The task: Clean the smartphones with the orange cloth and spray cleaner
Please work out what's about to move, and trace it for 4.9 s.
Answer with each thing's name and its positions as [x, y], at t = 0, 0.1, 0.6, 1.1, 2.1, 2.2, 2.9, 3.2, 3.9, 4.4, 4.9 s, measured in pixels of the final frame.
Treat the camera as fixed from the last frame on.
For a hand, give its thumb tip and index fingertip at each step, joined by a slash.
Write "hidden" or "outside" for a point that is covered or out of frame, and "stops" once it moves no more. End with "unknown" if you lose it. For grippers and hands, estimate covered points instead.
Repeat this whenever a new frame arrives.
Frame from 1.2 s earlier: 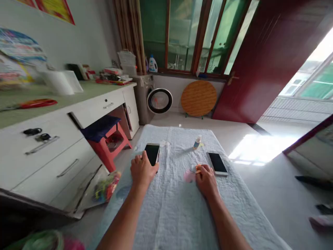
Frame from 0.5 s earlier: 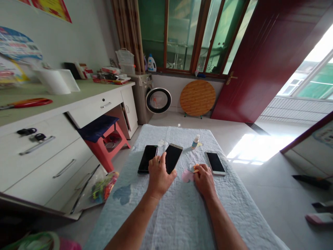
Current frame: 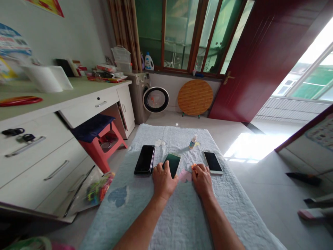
gold-edged smartphone: [171, 167] [172, 168] [176, 169] [176, 168] [175, 169] [175, 169] [175, 169] [175, 169] [177, 169] stops
orange cloth: [194, 167] [194, 167] [194, 168] [192, 167] [179, 170] [180, 170] [176, 170] [181, 166] [181, 169] [181, 163] [181, 168]
left hand: [174, 174]/[168, 162] [174, 175]/[168, 163] [176, 184]/[175, 166] [178, 184]/[174, 166] [172, 177]/[174, 163] [173, 174]/[176, 170] [170, 175]/[177, 166] [175, 177]/[172, 163] [181, 186]/[174, 166] stops
right hand: [194, 169]/[191, 170] [195, 169]/[192, 169] [195, 169]/[192, 171] [189, 166]/[188, 163] [183, 168]/[181, 165] [183, 167]/[181, 164] [176, 172]/[174, 170] [182, 164]/[179, 162] [184, 170]/[180, 171] [183, 165]/[178, 165] [184, 170]/[179, 171]

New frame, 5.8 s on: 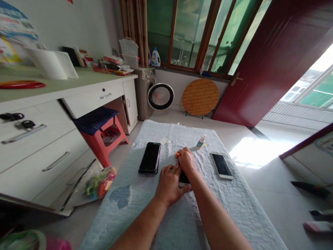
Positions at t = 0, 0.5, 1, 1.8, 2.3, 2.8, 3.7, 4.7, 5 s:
orange cloth: [177, 155] [191, 155] [181, 154] [182, 182] [186, 156] [182, 154] [182, 183] [188, 163] [187, 157]
right hand: [180, 155]/[177, 156] [193, 155]/[190, 157] [183, 154]/[180, 157] [184, 181]/[179, 185] [187, 156]/[184, 158] [185, 153]/[181, 155] [184, 183]/[179, 188] [189, 163]/[186, 165] [189, 158]/[185, 159]

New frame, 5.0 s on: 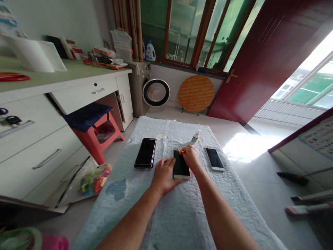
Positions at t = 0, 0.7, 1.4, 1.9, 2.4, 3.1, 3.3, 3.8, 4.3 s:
orange cloth: [182, 151] [185, 168] [186, 149] [188, 161] [189, 177] [187, 154] [186, 150] [183, 147] [174, 147]
right hand: [184, 152]/[180, 154] [187, 169]/[184, 172] [186, 149]/[185, 153] [188, 160]/[187, 165] [189, 175]/[187, 180] [188, 155]/[186, 157] [187, 150]/[186, 153] [185, 147]/[183, 150] [177, 147]/[175, 149]

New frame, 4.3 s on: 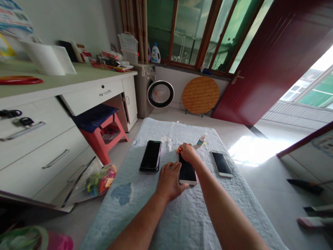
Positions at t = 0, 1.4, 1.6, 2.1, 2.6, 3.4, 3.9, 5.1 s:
orange cloth: [179, 150] [178, 157] [178, 164] [181, 181] [188, 166] [185, 165] [185, 181] [194, 156]
left hand: [187, 185]/[182, 164] [185, 184]/[177, 157] [184, 183]/[175, 156] [180, 179]/[177, 156] [188, 184]/[183, 165] [187, 184]/[184, 165] [186, 182]/[183, 165] [187, 185]/[184, 165]
right hand: [182, 150]/[180, 152] [178, 157]/[177, 160] [177, 165]/[178, 168] [180, 181]/[180, 188] [190, 165]/[186, 169] [187, 166]/[182, 168] [187, 181]/[181, 184] [195, 157]/[193, 158]

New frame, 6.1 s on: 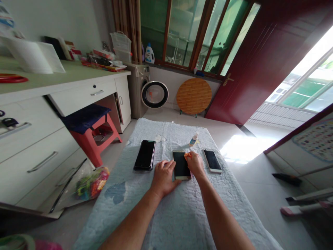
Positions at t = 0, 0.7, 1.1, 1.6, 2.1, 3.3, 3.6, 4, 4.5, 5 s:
orange cloth: [187, 156] [175, 148] [172, 150] [172, 153] [173, 166] [193, 171] [192, 178] [190, 181] [179, 180] [190, 179]
left hand: [180, 181]/[177, 163] [180, 181]/[177, 163] [180, 180]/[177, 163] [180, 180]/[177, 163] [176, 177]/[171, 155] [177, 175]/[178, 165] [174, 173]/[176, 164] stops
right hand: [189, 157]/[187, 158] [178, 149]/[175, 148] [173, 149]/[170, 149] [172, 153]/[171, 155] [172, 167]/[172, 170] [196, 172]/[192, 172] [196, 182]/[191, 180] [191, 180]/[190, 181] [182, 179]/[179, 182] [190, 177]/[190, 180]

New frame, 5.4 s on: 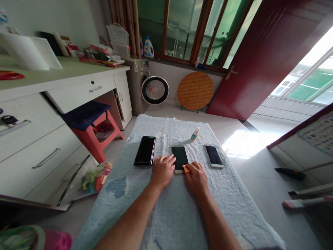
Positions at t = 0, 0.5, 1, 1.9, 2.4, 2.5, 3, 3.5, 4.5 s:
orange cloth: [186, 169] [181, 172] [186, 166] [179, 164] [178, 164] [182, 160] [181, 157] [178, 163] [179, 160]
left hand: [173, 165]/[177, 159] [173, 164]/[178, 160] [182, 173]/[178, 159] stops
right hand: [187, 168]/[184, 169] [181, 172]/[177, 172] [187, 168]/[182, 166] [183, 168]/[176, 165] [182, 169]/[176, 164] [185, 165]/[179, 160] [183, 161]/[177, 158] [179, 168]/[174, 166] [181, 164]/[176, 163]

